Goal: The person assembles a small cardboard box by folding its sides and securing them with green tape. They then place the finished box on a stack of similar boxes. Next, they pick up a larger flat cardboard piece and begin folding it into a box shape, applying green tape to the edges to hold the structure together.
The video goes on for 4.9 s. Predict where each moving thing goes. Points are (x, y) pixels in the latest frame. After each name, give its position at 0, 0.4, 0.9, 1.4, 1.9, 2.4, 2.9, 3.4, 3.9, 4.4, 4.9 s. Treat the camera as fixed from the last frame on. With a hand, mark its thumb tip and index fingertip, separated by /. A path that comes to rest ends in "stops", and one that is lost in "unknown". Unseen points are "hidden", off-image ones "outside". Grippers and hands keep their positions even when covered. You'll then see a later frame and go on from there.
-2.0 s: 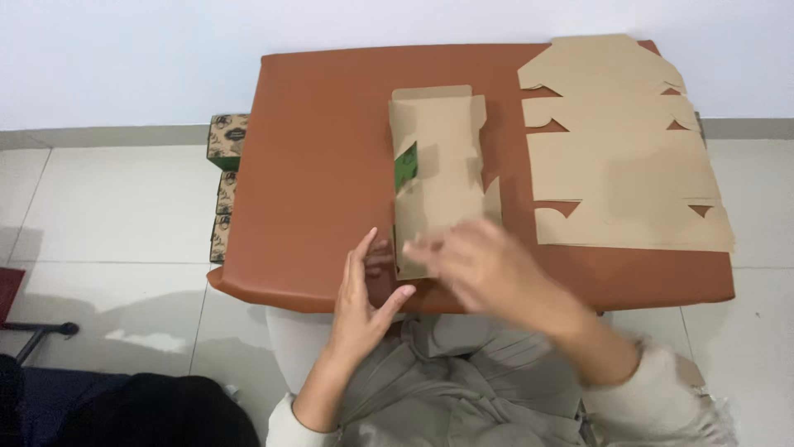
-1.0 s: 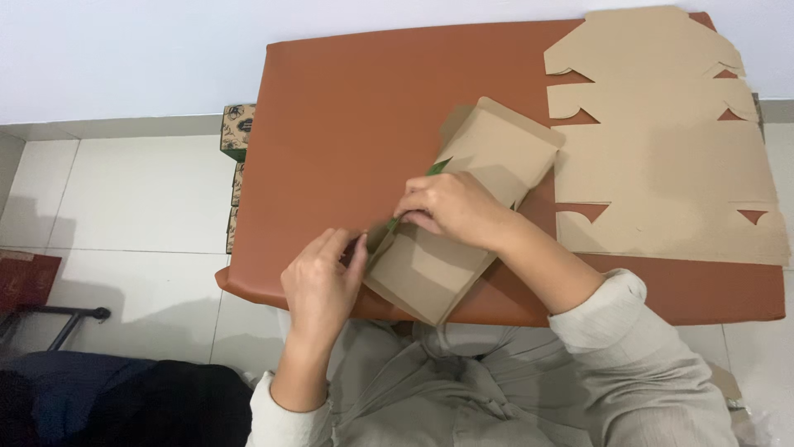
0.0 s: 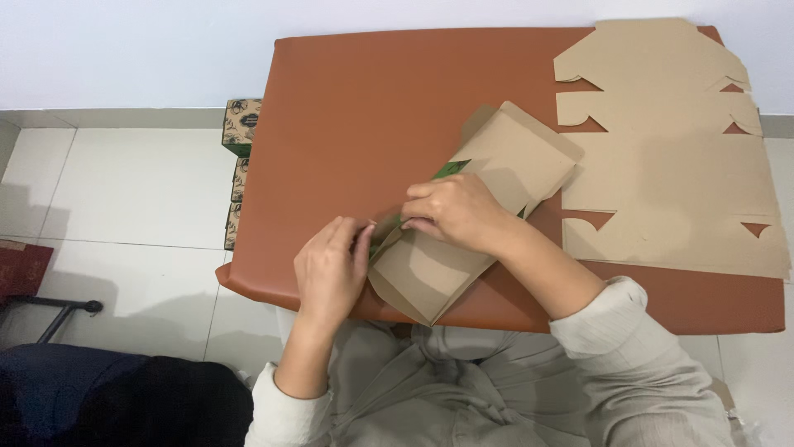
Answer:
small floral cardboard box with green sides: (471, 211) (471, 210) (477, 214) (464, 219) (439, 182) (437, 180) (441, 174) (445, 224) (443, 197) (451, 179) (442, 185)
left hand: (369, 231)/(368, 233) (371, 233)/(366, 235) (375, 230)/(372, 234) (372, 230)/(362, 224) (398, 234)/(366, 204) (399, 160)/(385, 157) (357, 187)/(360, 162) (386, 254)/(387, 249) (486, 306)/(464, 264) (425, 261)/(428, 258) (423, 261)/(429, 260)
right hand: (413, 219)/(410, 221) (410, 220)/(406, 219) (406, 213)/(403, 210) (447, 186)/(436, 174) (552, 214)/(545, 198) (484, 155)/(486, 143) (522, 186)/(524, 150) (511, 242)/(519, 233) (512, 235)/(510, 227) (473, 257)/(471, 253) (451, 252)/(448, 251)

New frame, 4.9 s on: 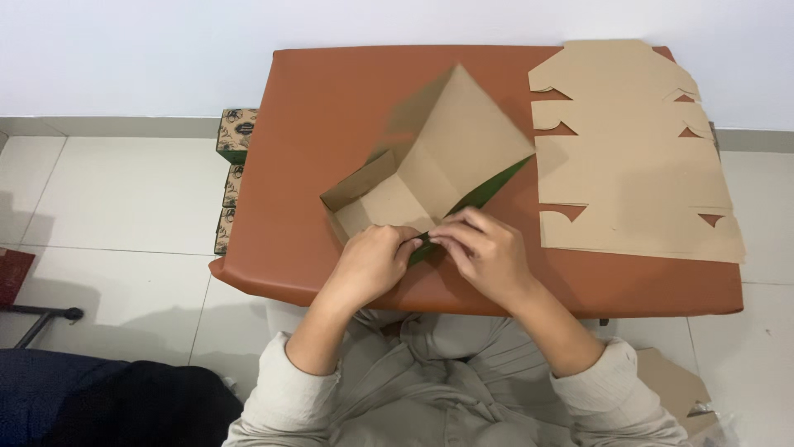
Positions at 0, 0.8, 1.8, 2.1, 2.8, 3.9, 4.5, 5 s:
small floral cardboard box with green sides: (429, 174) (430, 175) (433, 174) (433, 176) (417, 183) (416, 182) (424, 176) (414, 164)
left hand: (411, 245)/(418, 246) (414, 242)/(410, 264) (415, 241)/(418, 261) (416, 241)/(410, 264) (400, 248)/(403, 248) (379, 238)/(379, 171) (371, 233)/(375, 218) (381, 226)/(369, 222)
right hand: (438, 236)/(435, 234) (433, 240)/(434, 240) (461, 235)/(459, 230) (462, 240)/(461, 236) (455, 245)/(445, 238) (480, 172)/(461, 138) (402, 261)/(404, 233) (434, 247)/(422, 239)

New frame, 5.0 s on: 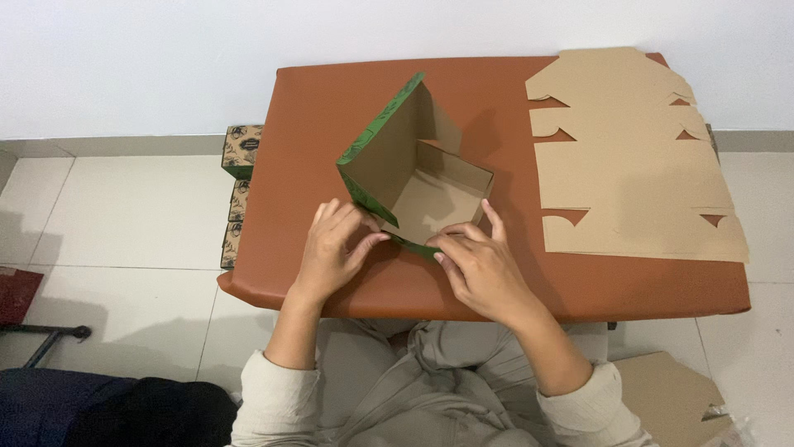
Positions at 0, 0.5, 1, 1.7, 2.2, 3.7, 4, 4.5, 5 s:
left hand: (387, 235)/(375, 232) (385, 235)/(376, 236) (387, 236)/(377, 236) (391, 242)/(382, 242) (392, 245)/(382, 245) (396, 238)/(393, 239) (400, 239)/(394, 241) (409, 248)/(404, 247) (363, 240)/(382, 237)
right hand: (440, 254)/(427, 247) (435, 255)/(427, 247) (419, 253)/(420, 245) (423, 258)/(421, 248) (420, 258)/(424, 254) (412, 261)/(418, 251) (413, 260)/(419, 254) (415, 259)/(420, 249) (483, 211)/(485, 193)

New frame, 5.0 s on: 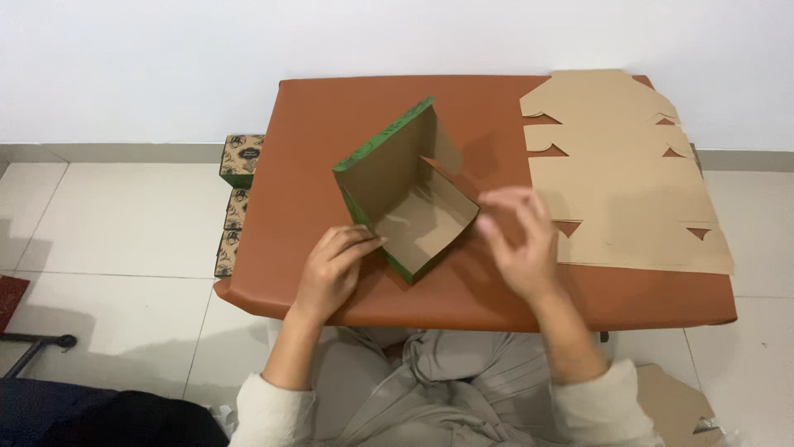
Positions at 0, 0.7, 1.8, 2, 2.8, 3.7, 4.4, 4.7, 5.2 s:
small floral cardboard box with green sides: (407, 192) (387, 201) (391, 222) (390, 222) (388, 221) (390, 223) (384, 226) (385, 224) (210, 165)
left hand: (361, 246)/(381, 243) (357, 218)/(303, 175) (352, 272)/(362, 243) (372, 284)/(369, 257) (363, 267)/(362, 252) (364, 269)/(367, 261) (350, 268)/(309, 230) (360, 263)/(351, 247) (207, 210)/(218, 207)
right hand: (479, 220)/(482, 202) (433, 169)/(434, 117) (454, 246)/(437, 215) (450, 256)/(443, 227) (444, 247)/(442, 242) (450, 256)/(444, 257) (442, 269)/(445, 260) (439, 270)/(441, 268) (404, 262)/(408, 236)

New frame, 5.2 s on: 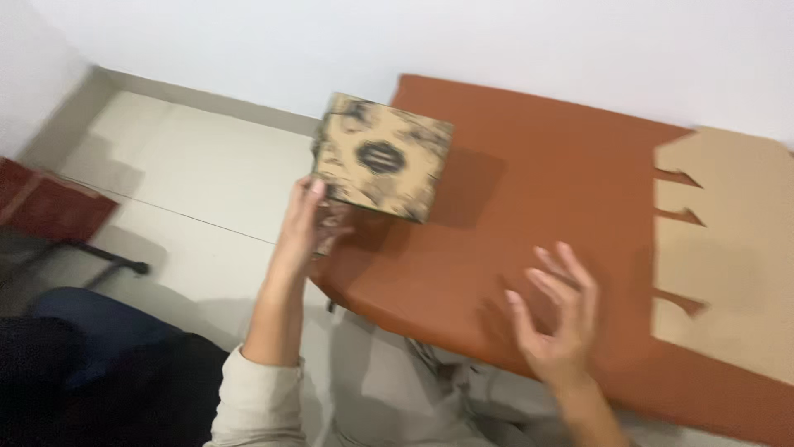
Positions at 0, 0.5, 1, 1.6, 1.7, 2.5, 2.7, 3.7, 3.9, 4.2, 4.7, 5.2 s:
small floral cardboard box with green sides: (381, 158) (303, 166) (311, 159) (309, 157) (310, 158) (320, 166) stops
flat die-cut cardboard sheet: (734, 242) (734, 242) (734, 242) (734, 242) (734, 242) (734, 242) (734, 242) (703, 242) (702, 247) (697, 256) (703, 253) (631, 230)
flat die-cut cardboard sheet with small hole: hidden hidden hidden hidden hidden hidden hidden hidden hidden hidden (667, 318) (634, 335)
left hand: (320, 186)/(324, 183) (279, 186)/(286, 193) (291, 177)/(296, 185) (289, 172)/(293, 184) (290, 173)/(293, 183) (263, 192)/(260, 206) (250, 193)/(247, 186) (528, 310)/(540, 273) (533, 310)/(547, 274) (525, 314)/(541, 277) (522, 310)/(529, 269) (573, 373)/(585, 309)
right hand: (516, 296)/(534, 273) (535, 269)/(558, 248) (534, 266)/(558, 248) (528, 267)/(547, 248) (532, 268)/(549, 250) (564, 291)/(583, 266) (654, 325)/(685, 301) (668, 330)/(672, 307) (637, 339)/(677, 314) (640, 342)/(670, 326) (700, 340)/(700, 327) (716, 357)/(703, 343)

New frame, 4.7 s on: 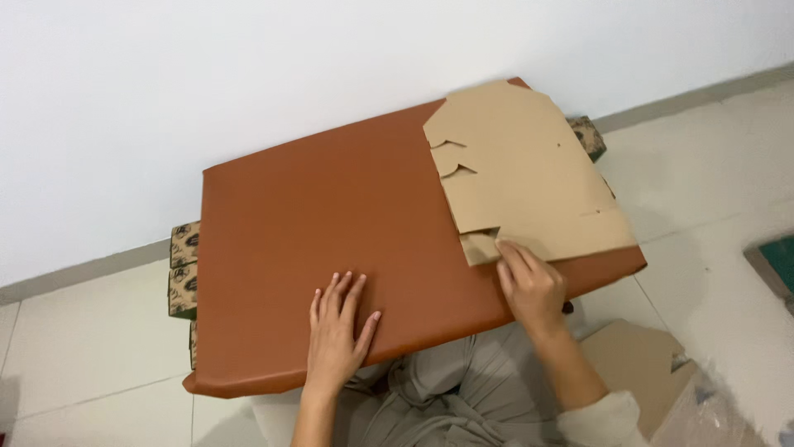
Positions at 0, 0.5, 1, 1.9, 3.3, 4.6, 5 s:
flat die-cut cardboard sheet: (521, 174) (466, 187) (507, 172) (540, 107) (333, 278) stops
flat die-cut cardboard sheet with small hole: (479, 251) (451, 282) (480, 245) (515, 175) (494, 167) stops
left hand: (375, 313)/(363, 278) (435, 337)/(417, 282) (481, 264)/(464, 240) (484, 257)/(479, 216) (397, 361)/(390, 309) (384, 297)/(380, 288) (366, 368)/(340, 299)
right hand: (507, 253)/(500, 244) (511, 261)/(493, 259) (528, 246)/(512, 241) (648, 180)/(646, 161) (439, 314)/(422, 309) (428, 285)/(428, 247) (419, 320)/(416, 303)

